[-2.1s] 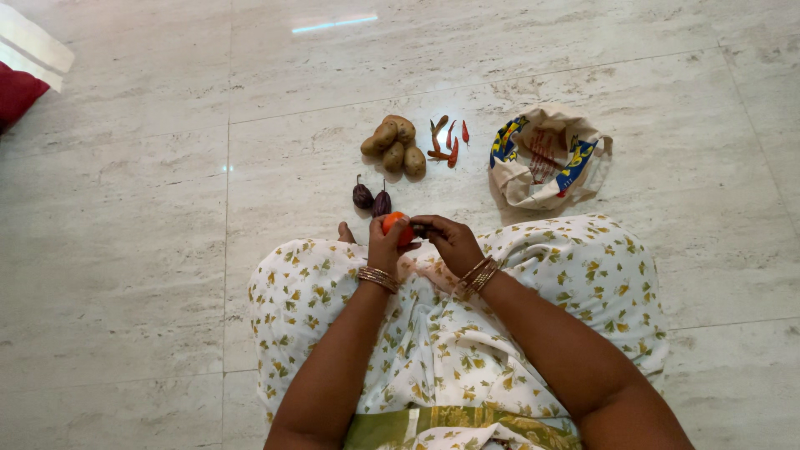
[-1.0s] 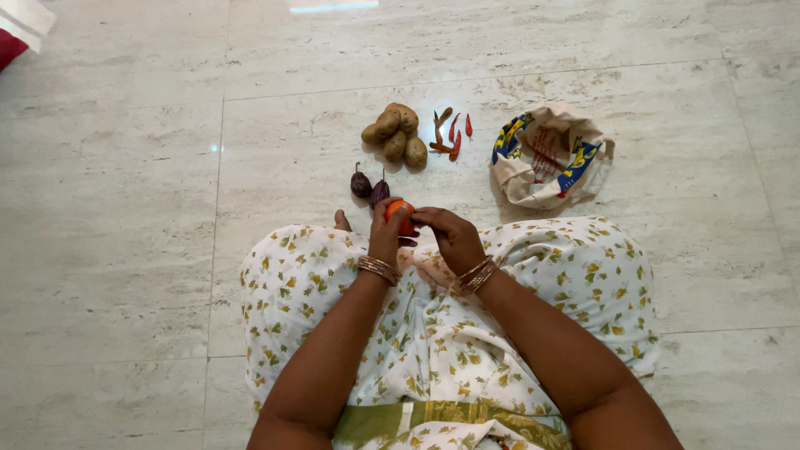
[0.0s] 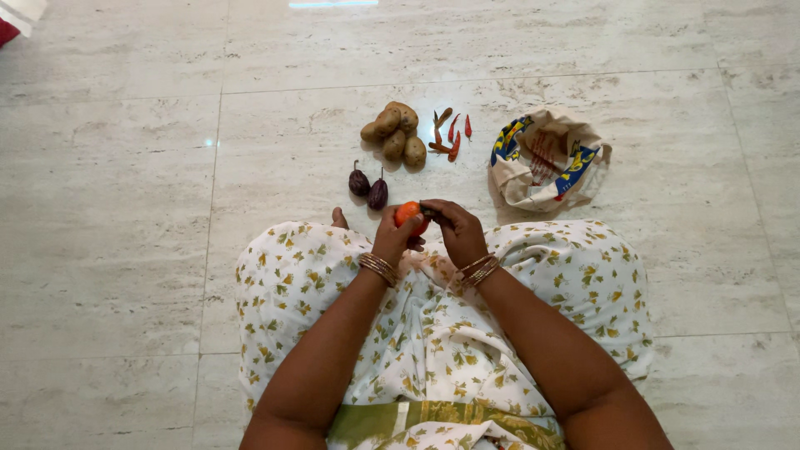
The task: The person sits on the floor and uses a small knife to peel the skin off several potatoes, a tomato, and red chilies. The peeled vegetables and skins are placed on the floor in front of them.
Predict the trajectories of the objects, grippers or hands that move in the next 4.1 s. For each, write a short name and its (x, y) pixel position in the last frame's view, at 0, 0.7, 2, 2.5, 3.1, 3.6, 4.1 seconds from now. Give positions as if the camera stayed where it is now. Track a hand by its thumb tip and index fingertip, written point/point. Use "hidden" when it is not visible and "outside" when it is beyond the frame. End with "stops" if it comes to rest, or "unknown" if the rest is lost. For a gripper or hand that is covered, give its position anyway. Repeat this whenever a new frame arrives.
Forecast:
left hand: (415, 215)/(408, 210) (415, 217)/(398, 208) (417, 217)/(404, 207) (421, 220)/(403, 206) (419, 217)/(407, 205) (423, 220)/(408, 208) (430, 226)/(416, 212)

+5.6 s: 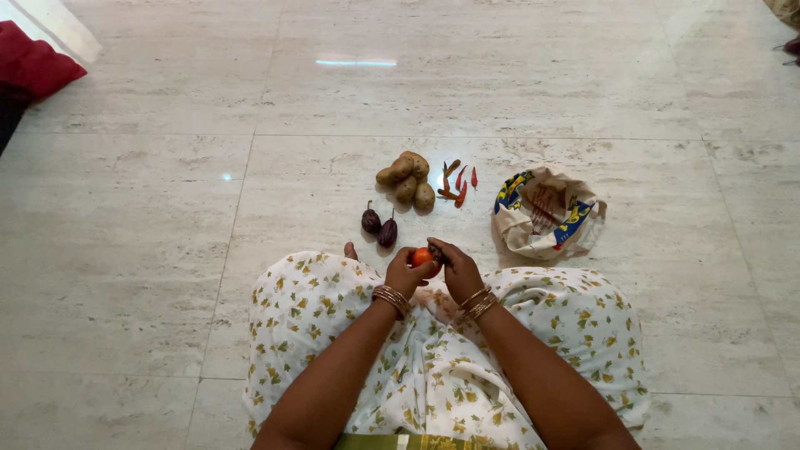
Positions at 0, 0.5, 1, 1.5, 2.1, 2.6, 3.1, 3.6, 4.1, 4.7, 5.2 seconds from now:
red tomato: (425, 261) (424, 257) (423, 258) (423, 258) (416, 252) (422, 256) (427, 260) (423, 259) (418, 255) (405, 248) (404, 247)
left hand: (433, 263)/(422, 252) (432, 263)/(418, 250) (429, 257)/(417, 247) (433, 262)/(421, 248) (426, 253)/(418, 246) (426, 255)/(422, 242) (418, 246)/(418, 241) (423, 247)/(416, 242) (418, 247)/(410, 242) (411, 241)/(403, 237) (414, 246)/(403, 236)
right hand: (447, 262)/(429, 238) (443, 262)/(430, 238) (443, 260)/(430, 237) (448, 264)/(432, 239) (440, 259)/(425, 249) (446, 256)/(429, 240) (448, 256)/(432, 242) (445, 256)/(430, 241) (438, 254)/(427, 241) (431, 260)/(420, 246) (432, 262)/(422, 246)

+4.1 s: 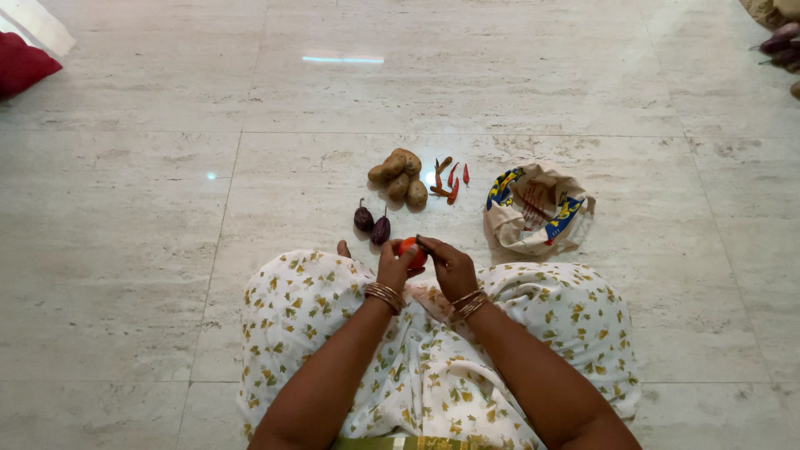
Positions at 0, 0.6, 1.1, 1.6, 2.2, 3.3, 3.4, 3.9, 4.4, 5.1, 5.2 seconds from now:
left hand: (412, 245)/(404, 240) (405, 238)/(396, 234) (408, 244)/(396, 234) (406, 242)/(397, 234) (409, 241)/(403, 237) (402, 233)/(404, 240) (396, 229)/(397, 237) (400, 231)/(395, 240) (407, 234)/(395, 238) (420, 243)/(404, 243) (413, 239)/(395, 241)

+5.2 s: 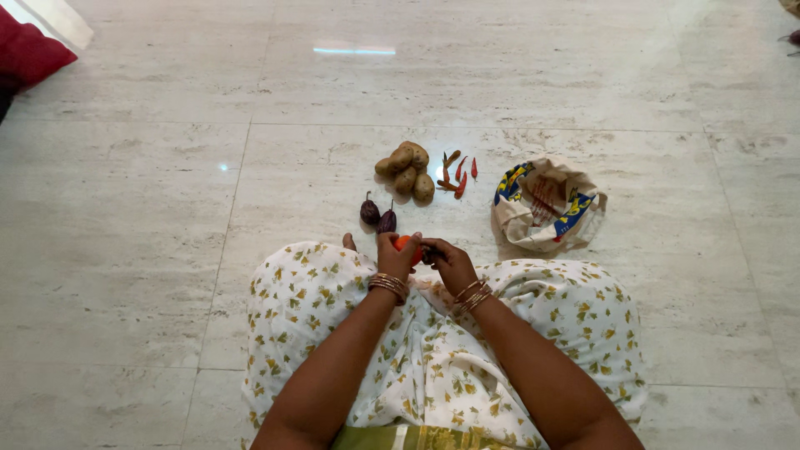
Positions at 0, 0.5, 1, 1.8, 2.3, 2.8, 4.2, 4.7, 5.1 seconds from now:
left hand: (418, 235)/(399, 238) (427, 244)/(413, 247) (429, 240)/(418, 245) (423, 238)/(411, 243) (425, 244)/(414, 248) (428, 244)/(416, 247) (414, 233)/(415, 244) (414, 231)/(412, 245) (414, 229)/(413, 250)

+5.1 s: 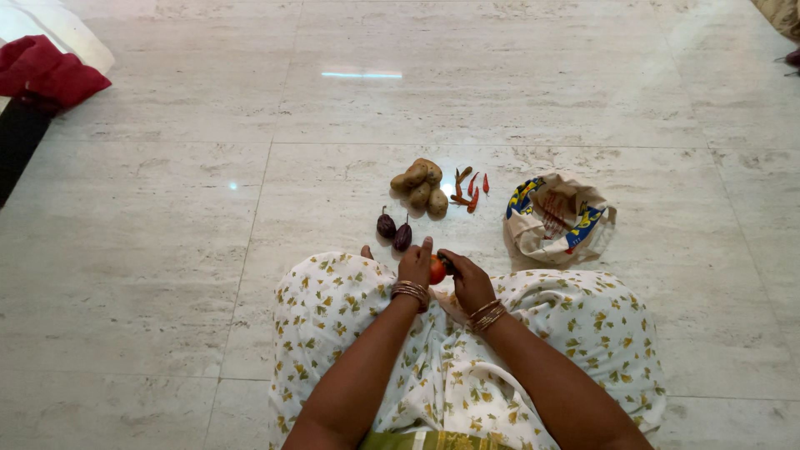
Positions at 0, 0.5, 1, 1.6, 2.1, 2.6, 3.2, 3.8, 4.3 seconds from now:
red tomato: (434, 269) (426, 266) (423, 262) (422, 257) (422, 254) (422, 251) (433, 264) (434, 262) (426, 258)
left hand: (429, 238)/(427, 259) (414, 234)/(422, 253) (409, 228)/(422, 248) (407, 228)/(422, 245) (414, 232)/(417, 245) (415, 228)/(420, 243) (428, 237)/(431, 251) (438, 243)/(430, 252) (439, 244)/(425, 252)

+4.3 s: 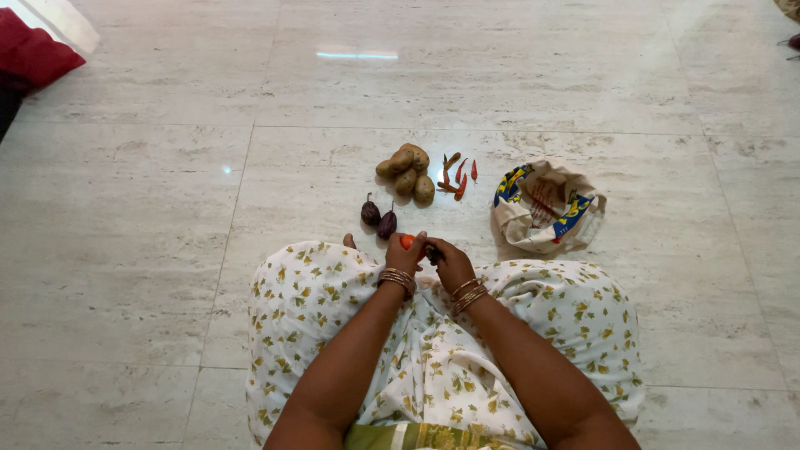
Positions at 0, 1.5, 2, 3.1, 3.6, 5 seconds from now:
red tomato: (411, 246) (408, 253) (409, 252) (428, 253) (426, 251) (424, 243)
small dark knife: (431, 252) (428, 253) (429, 252) (443, 247) (444, 250) (543, 195)
left hand: (425, 233)/(411, 240) (412, 230)/(408, 244) (411, 232)/(408, 246) (431, 241)/(421, 244) (423, 233)/(418, 241) (440, 247)/(420, 233)
right hand: (437, 256)/(427, 243) (432, 254)/(424, 244) (436, 256)/(424, 240) (444, 255)/(440, 239) (444, 256)/(439, 241) (542, 201)/(546, 192)

